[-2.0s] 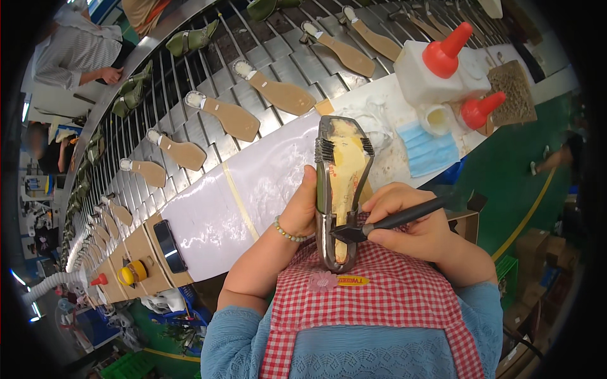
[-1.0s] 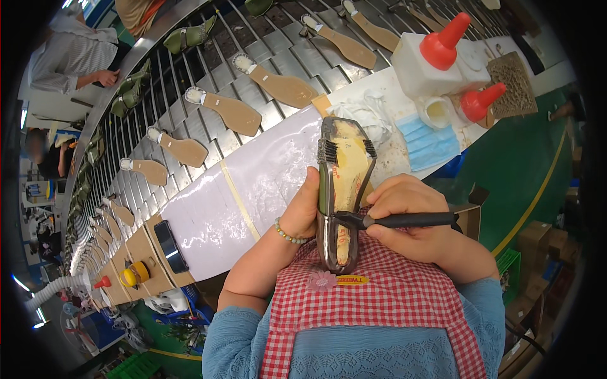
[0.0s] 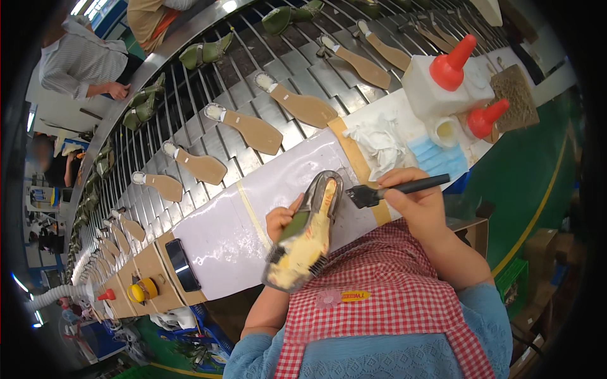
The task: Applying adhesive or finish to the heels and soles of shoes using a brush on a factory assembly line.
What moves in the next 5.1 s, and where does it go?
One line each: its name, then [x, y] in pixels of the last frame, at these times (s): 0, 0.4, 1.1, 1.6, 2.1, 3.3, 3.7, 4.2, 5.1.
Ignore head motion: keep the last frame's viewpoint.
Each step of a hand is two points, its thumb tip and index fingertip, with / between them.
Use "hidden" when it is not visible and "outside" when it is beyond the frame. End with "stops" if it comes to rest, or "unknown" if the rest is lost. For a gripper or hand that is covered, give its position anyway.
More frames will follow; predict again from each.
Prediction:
black glue brush: [398, 189] [367, 196] [362, 211] [410, 190] [492, 173] [523, 157] [509, 148] [451, 134] [458, 141]
metallic shoe on green last: [305, 232] [313, 238] [310, 242] [272, 197] [298, 7] [336, 2] stops
metallic shoe on green last: [290, 16] [290, 16] [290, 16] [290, 16] [290, 16] [294, 9] [240, 13] [229, 187] [277, 230]
left hand: [317, 215]/[291, 200] [327, 231]/[295, 228] [321, 236]/[292, 233] [268, 217]/[260, 177] [298, 6]/outside [286, 25]/[284, 11] [228, 31]/[222, 19] [218, 192]/[213, 168] [310, 235]/[268, 193]
right hand: [389, 193]/[390, 179] [354, 205]/[356, 198] [349, 222]/[351, 214] [400, 199]/[401, 185] [498, 176]/[492, 170] [537, 158]/[530, 157] [506, 149]/[509, 144] [446, 140]/[451, 132] [464, 134]/[457, 143]

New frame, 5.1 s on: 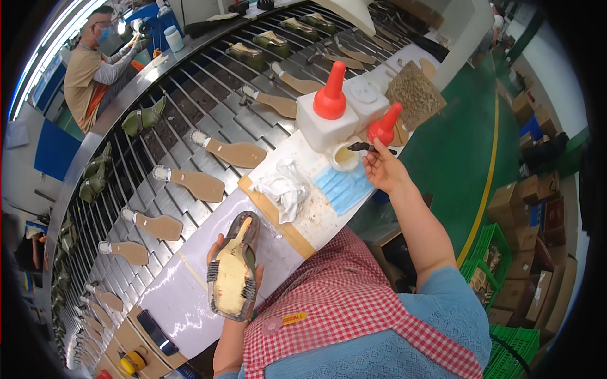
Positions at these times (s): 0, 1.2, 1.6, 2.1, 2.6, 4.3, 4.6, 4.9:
black glue brush: [372, 149] [302, 282] [298, 286] [280, 241] [293, 272] [351, 160] [368, 159] [361, 161]
metallic shoe on green last: [235, 266] [266, 269] [263, 270] [248, 273] [259, 279] [215, 277] stops
left hand: [264, 264]/[219, 239] [285, 268]/[245, 250] [276, 266]/[241, 249] [260, 297]/[257, 258] [271, 304]/[271, 269] [185, 281]/[217, 259] [189, 281]/[220, 261] [184, 277]/[223, 261]
right hand: [375, 141]/[372, 150] [291, 293]/[289, 282] [288, 297]/[282, 288] [273, 246]/[271, 235] [281, 290]/[277, 279] [346, 167]/[350, 159] [363, 160]/[363, 157] [366, 152]/[361, 163]

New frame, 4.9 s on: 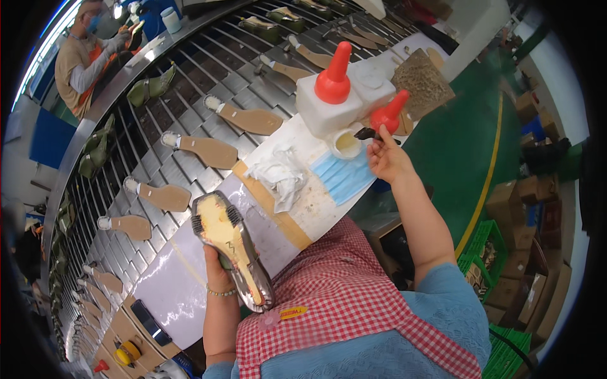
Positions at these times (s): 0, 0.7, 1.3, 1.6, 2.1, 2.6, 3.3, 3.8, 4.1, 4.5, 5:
black glue brush: [376, 135] [316, 261] [317, 282] [313, 275] [311, 234] [272, 240] [261, 259] [265, 235] [313, 215] [379, 165] [391, 140]
metallic shoe on green last: [231, 249] [265, 246] [266, 252] [265, 254] [205, 251] [233, 281] [235, 287] [225, 283] [169, 229] [189, 52] [229, 43]
left hand: [195, 246]/[236, 230] [240, 237]/[262, 222] [244, 245]/[263, 230] [242, 246]/[261, 231] [207, 267]/[203, 240] [260, 287]/[212, 269] [262, 291]/[215, 275] [246, 289]/[209, 269] [155, 241]/[152, 220] [193, 55]/[185, 44] [213, 49]/[204, 45]
right hand: [381, 127]/[376, 138] [308, 278]/[304, 265] [306, 296]/[304, 285] [298, 287]/[298, 275] [305, 248]/[299, 230] [262, 249]/[261, 239] [249, 267]/[250, 259] [257, 244]/[255, 235] [303, 225]/[304, 212] [379, 172]/[380, 160] [391, 144]/[389, 140]

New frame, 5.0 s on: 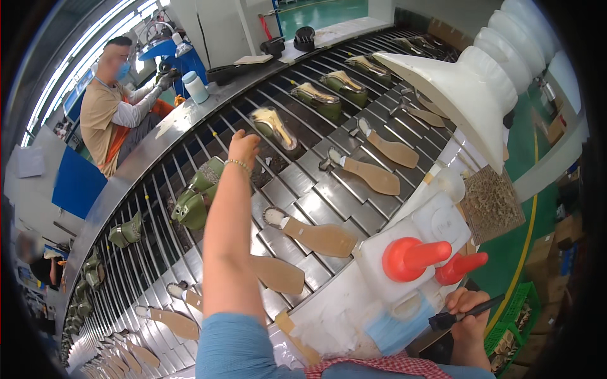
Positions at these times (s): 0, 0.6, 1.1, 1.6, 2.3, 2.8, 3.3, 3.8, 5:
black glue brush: [467, 312] [449, 307] [419, 298] [433, 294] outside outside outside outside outside
metallic shoe on green last: [209, 176] [201, 199] [159, 352] outside outside outside outside outside outside
left hand: [257, 138]/[245, 129] [197, 231]/[179, 207] [141, 371]/[138, 343] outside/[215, 371] outside outside outside outside outside
right hand: [467, 321]/[464, 307] [435, 314]/[444, 304] [414, 307]/[419, 297] [434, 293]/[431, 288] outside outside outside outside outside

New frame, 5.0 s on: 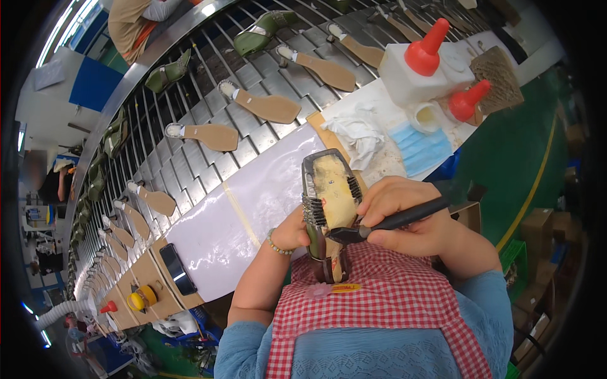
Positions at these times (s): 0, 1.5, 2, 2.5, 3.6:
black glue brush: [389, 222] [465, 114] [373, 237] [368, 259] [379, 207]
metallic shoe on green last: [329, 212] [307, 205] [320, 215] [318, 220] [247, 226]
left hand: [304, 243]/[340, 202] [259, 190]/[325, 182] [277, 199]/[332, 195] [277, 206]/[331, 202] [273, 243]/[249, 199]
right hand: [377, 231]/[378, 217] [481, 125]/[472, 117] [363, 255]/[361, 237] [351, 271]/[354, 259] [365, 219]/[366, 199]

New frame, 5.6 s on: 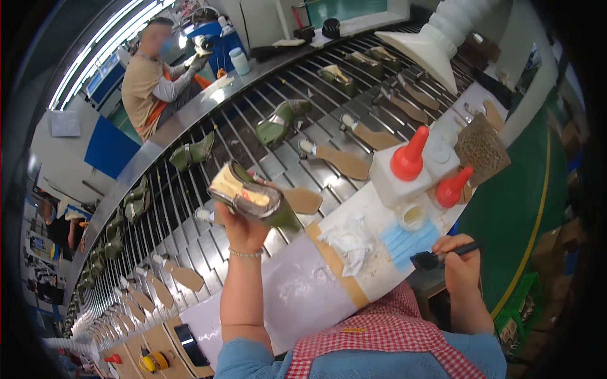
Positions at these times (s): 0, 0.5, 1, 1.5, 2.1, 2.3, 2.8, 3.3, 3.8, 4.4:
black glue brush: [446, 254] [509, 207] [503, 205] [507, 205] [516, 208] [518, 207] [521, 212] [522, 210] [521, 206] [524, 200]
metallic shoe on green last: [251, 196] [312, 81] [323, 80] [323, 80] [324, 82] [321, 84] [318, 82] hidden hidden hidden
left hand: [226, 208]/[256, 181] [324, 89]/[318, 80] [305, 111]/[296, 90] [323, 110]/[320, 86] [340, 105]/[342, 105] [342, 106]/[344, 104] [335, 106]/[334, 105] [322, 127]/[320, 121] [324, 91]/[320, 87] [317, 130]/[302, 111]
right hand: [445, 260]/[445, 250] [515, 206]/[512, 205] [510, 203]/[507, 203] [516, 204]/[512, 203] [528, 209]/[523, 205] [530, 209]/[525, 206] [532, 213]/[528, 210] [533, 212]/[529, 209] [530, 209]/[527, 203] [534, 205]/[531, 199]

